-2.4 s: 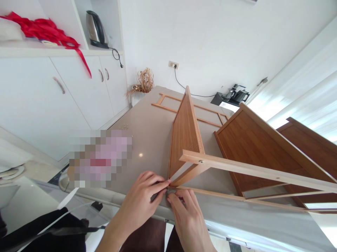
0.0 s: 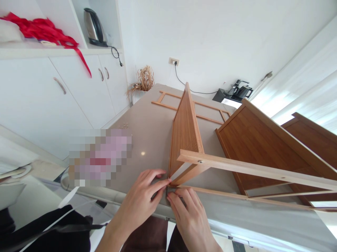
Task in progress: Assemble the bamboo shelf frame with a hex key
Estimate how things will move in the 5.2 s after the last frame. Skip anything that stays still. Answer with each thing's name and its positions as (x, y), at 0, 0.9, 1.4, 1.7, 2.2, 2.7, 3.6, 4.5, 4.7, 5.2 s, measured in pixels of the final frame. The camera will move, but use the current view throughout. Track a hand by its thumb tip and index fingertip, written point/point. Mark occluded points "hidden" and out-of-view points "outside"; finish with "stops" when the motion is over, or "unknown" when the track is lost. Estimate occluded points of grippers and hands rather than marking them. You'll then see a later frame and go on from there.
left hand: (162, 186)/(171, 181) (161, 184)/(169, 163) (162, 188)/(169, 171) (162, 186)/(167, 174) (161, 186)/(167, 174) (161, 188)/(166, 176) (162, 189)/(166, 176) (161, 187)/(165, 178) stops

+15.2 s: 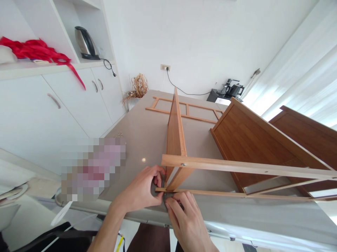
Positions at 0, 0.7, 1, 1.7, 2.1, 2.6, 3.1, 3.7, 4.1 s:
left hand: (156, 193)/(158, 184) (157, 193)/(160, 183) (158, 192)/(161, 182) (157, 193)/(160, 183) (157, 194)/(159, 185) (156, 192)/(159, 184) (158, 193)/(162, 178) stops

